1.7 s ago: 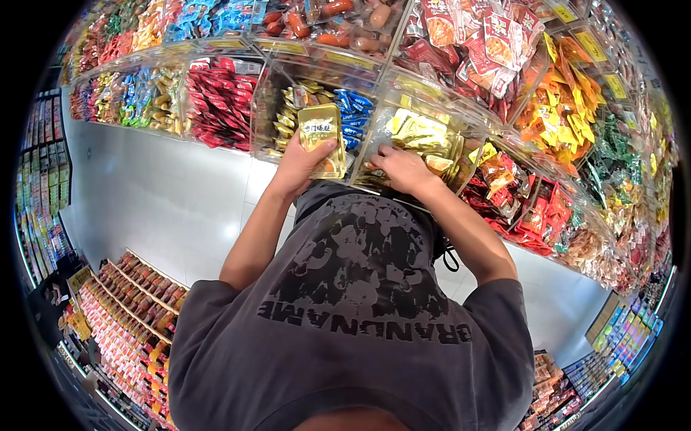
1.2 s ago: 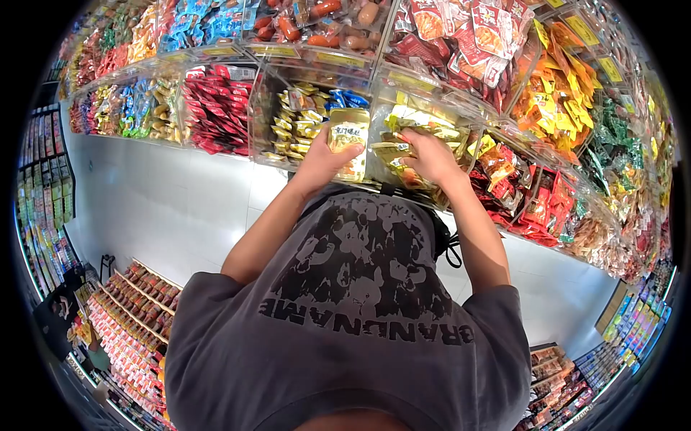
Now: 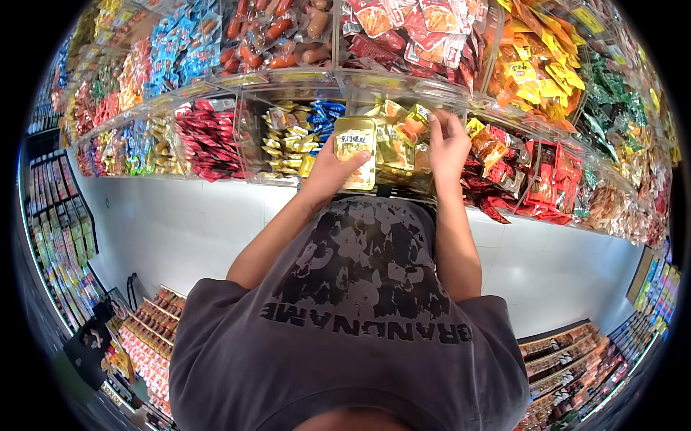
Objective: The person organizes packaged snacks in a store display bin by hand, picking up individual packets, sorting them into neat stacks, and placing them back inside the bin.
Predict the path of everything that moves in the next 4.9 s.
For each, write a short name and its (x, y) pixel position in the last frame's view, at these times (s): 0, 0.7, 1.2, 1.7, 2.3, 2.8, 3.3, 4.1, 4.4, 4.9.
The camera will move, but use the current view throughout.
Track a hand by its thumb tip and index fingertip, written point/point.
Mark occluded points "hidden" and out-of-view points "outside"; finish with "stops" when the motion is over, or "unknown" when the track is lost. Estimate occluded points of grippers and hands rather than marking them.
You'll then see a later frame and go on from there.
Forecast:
stack of gold snack packets: (354, 153) (374, 159) (373, 163) (386, 139) (406, 160) (455, 165) (399, 163) (364, 172) stops
gold snack packet: (416, 125) (388, 159) (378, 159) hidden hidden hidden hidden hidden hidden hidden
left hand: (369, 154)/(359, 135) (385, 155)/(394, 145) (385, 162)/(387, 146) (386, 146)/(378, 106) (383, 128)/(389, 139) (383, 177)/(388, 169) (390, 137)/(394, 134) (389, 131)/(394, 128) (389, 130)/(396, 128) (383, 136)/(395, 129)
right hand: (432, 119)/(434, 112) (400, 145)/(410, 135) (401, 139)/(395, 133) (379, 143)/(393, 102) (413, 152)/(414, 130) (465, 162)/(472, 138) (397, 166)/(415, 137) (360, 180)/(365, 157) (363, 190)/(358, 152) (367, 181)/(365, 160)

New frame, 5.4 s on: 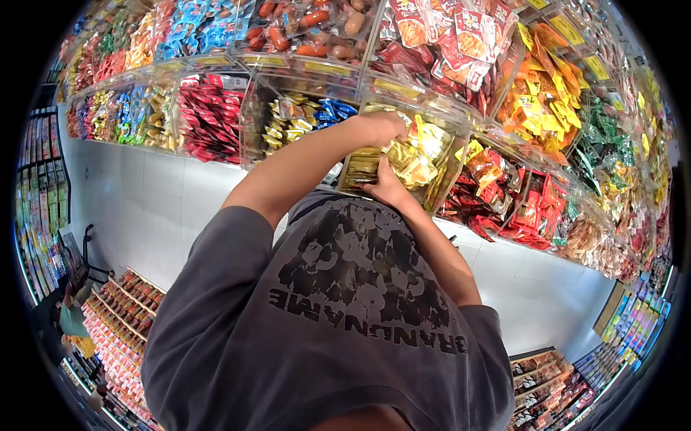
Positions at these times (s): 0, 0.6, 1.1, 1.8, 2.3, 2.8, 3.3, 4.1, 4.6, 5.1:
small bunch of gold snack packets: hidden hidden (402, 153) (403, 164) (411, 153) (405, 134) (400, 130) (479, 333) (434, 355) (355, 170)
gold snack packet: hidden hidden hidden hidden hidden (442, 149) (421, 147) (432, 178) (404, 174) (400, 178)
left hand: (388, 144)/(399, 139) (385, 148)/(398, 141) (389, 152)/(397, 143) (384, 158)/(397, 151) (392, 162)/(399, 141) (396, 145)/(390, 120) (402, 141)/(408, 122) (432, 357)/(451, 313) (382, 345)/(407, 308) (323, 174)/(336, 163)
right hand: (360, 184)/(370, 155) (372, 182)/(385, 173) (417, 171)/(432, 157) (421, 163)/(422, 155) (437, 154)/(436, 151) (462, 161)/(465, 161) (423, 167)/(432, 161) (427, 182)/(429, 165) (411, 191)/(414, 178) (407, 188)/(408, 180)

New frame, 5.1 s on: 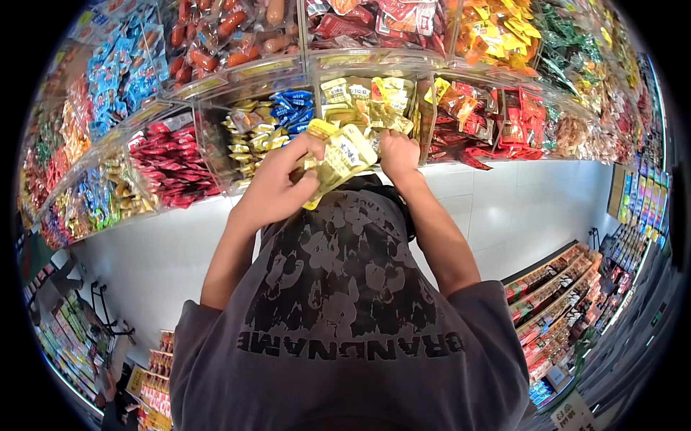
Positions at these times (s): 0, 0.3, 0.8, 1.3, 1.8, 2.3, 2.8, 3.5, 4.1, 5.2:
small bunch of gold snack packets: (338, 159) (310, 135) (307, 129) (299, 122) (295, 123) (301, 112) (326, 106) (329, 138) (356, 176) (359, 169)
gold snack packet: (379, 140) (367, 148) (357, 141) (347, 141) (353, 140) (350, 141) (363, 138) (362, 138) (366, 130) hidden
left hand: (309, 177)/(317, 161) (288, 152)/(291, 135) (285, 147)/(286, 129) (283, 139)/(281, 123) (277, 140)/(278, 123) (291, 128)/(294, 101) (312, 119)/(295, 76) (311, 139)/(331, 119) (348, 153)/(351, 152) (349, 145)/(349, 136)
right hand: (389, 147)/(387, 139) (384, 157)/(378, 146) (366, 151)/(359, 137) (343, 152)/(347, 132) (347, 153)/(348, 131) (340, 147)/(347, 132) (344, 142)/(356, 125) (344, 152)/(349, 132) (353, 146)/(355, 136) (377, 107)/(380, 113)

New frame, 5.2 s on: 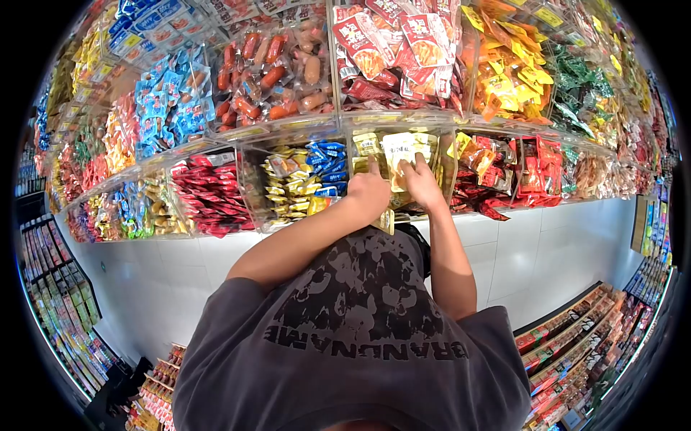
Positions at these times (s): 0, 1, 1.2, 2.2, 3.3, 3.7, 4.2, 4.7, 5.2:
gold snack packet: (399, 154) (393, 145) (392, 143) (368, 156) (375, 156) hidden hidden hidden hidden
gold snack packet: hidden hidden hidden hidden hidden (398, 155) (387, 167) (371, 157) hidden
left hand: (375, 196)/(376, 188) (378, 202)/(373, 195) (376, 202)/(372, 193) (377, 207)/(372, 203) (378, 200)/(374, 195) (377, 197)/(373, 191) (366, 199)/(367, 193) stops
right hand: (403, 161)/(406, 166) (389, 149)/(395, 137) (392, 143)/(397, 131) (376, 159)/(367, 147) (377, 161)/(376, 150) (396, 157)/(395, 146) (408, 184)/(406, 164) (383, 163)/(366, 151) (416, 161)/(406, 135)

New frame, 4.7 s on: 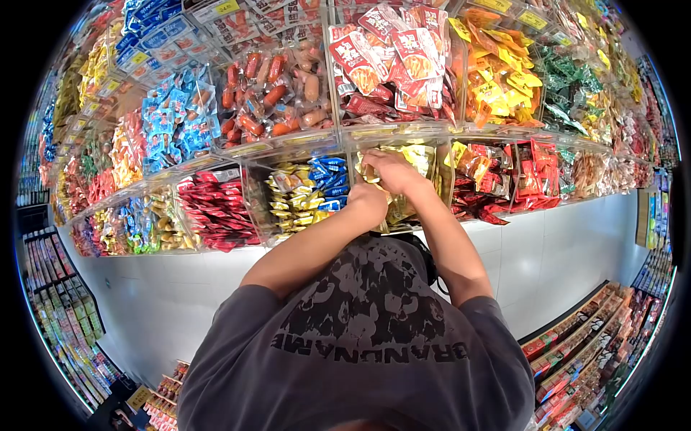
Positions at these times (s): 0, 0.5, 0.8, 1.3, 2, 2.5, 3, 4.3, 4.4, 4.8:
small bunch of gold snack packets: (381, 223) (382, 222) (379, 223) (383, 227) (323, 206) (331, 220) (351, 216) (425, 199) (426, 200) (411, 204)
gold snack packet: hidden (404, 160) (381, 168) (372, 181) hidden hidden hidden hidden hidden hidden
gold snack packet: hidden hidden hidden hidden hidden (404, 207) (407, 205) (436, 217) (437, 211) (442, 202)
left hand: (370, 212)/(369, 208) (370, 211)/(368, 203) (363, 216)/(364, 208) (368, 213)/(372, 206) (306, 197)/(319, 185) (329, 191)/(346, 199) (346, 199)/(354, 204) (426, 201)/(423, 194) (432, 203)/(427, 196) (413, 190)/(417, 187)
right hand: (382, 175)/(366, 164) (414, 171)/(402, 147) (393, 170)/(379, 156) (379, 190)/(366, 185) (381, 180)/(379, 166) (412, 214)/(404, 207) (417, 215)/(401, 193) (439, 192)/(434, 175) (437, 191)/(431, 180) (444, 192)/(436, 184)

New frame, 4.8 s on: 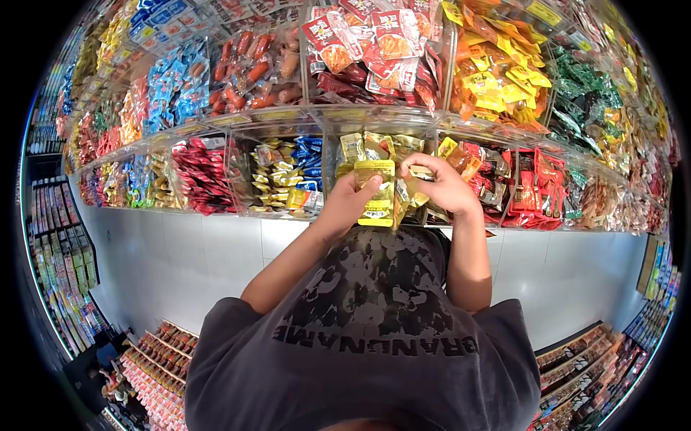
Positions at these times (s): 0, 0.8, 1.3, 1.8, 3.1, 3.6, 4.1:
small bunch of gold snack packets: (375, 193) (384, 191) (379, 196) (391, 201) (356, 198) (359, 213) (283, 191)
gold snack packet: (408, 196) (420, 196) (425, 198) (428, 201) (376, 190) (363, 211) hidden
left hand: (378, 178)/(386, 176) (370, 216)/(391, 173) (374, 206)/(388, 185) (380, 197)/(395, 191) (354, 201)/(360, 169) (352, 202)/(376, 188) (295, 188)/(299, 176)
right hand: (412, 185)/(403, 175) (417, 187)/(417, 179) (421, 191)/(421, 182) (425, 196)/(419, 184) (380, 183)/(383, 150) (367, 205)/(374, 175) (360, 158)/(365, 140)

